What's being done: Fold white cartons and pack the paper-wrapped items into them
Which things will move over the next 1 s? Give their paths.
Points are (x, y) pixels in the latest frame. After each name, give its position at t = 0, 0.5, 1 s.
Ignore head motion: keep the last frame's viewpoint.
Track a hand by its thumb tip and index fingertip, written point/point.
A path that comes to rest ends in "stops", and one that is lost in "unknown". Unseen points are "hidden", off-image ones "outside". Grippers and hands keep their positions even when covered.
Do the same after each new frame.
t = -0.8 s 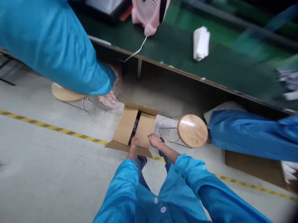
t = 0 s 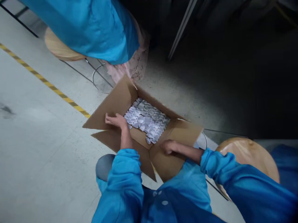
left hand: (116, 110)/(110, 109) (147, 106)/(146, 103) (149, 107)/(149, 103)

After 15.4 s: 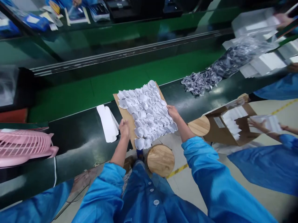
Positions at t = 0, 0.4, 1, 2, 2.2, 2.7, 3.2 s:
left hand: (127, 117)/(127, 116) (126, 118)/(126, 117) (146, 146)/(132, 136) (154, 175)/(152, 173) (146, 187)/(143, 185) (142, 183)/(140, 182) (145, 157)/(145, 155)

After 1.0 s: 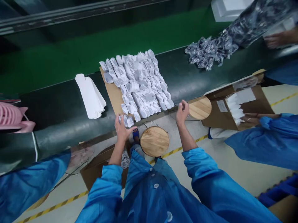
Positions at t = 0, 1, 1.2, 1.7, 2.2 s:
left hand: (136, 125)/(121, 114) (146, 154)/(144, 152) (138, 164)/(136, 163) (135, 161)/(133, 161) (136, 137)/(137, 135)
right hand: (181, 103)/(181, 100) (139, 125)/(140, 122) (147, 146)/(147, 142) (148, 154)/(148, 150) (143, 140)/(144, 136)

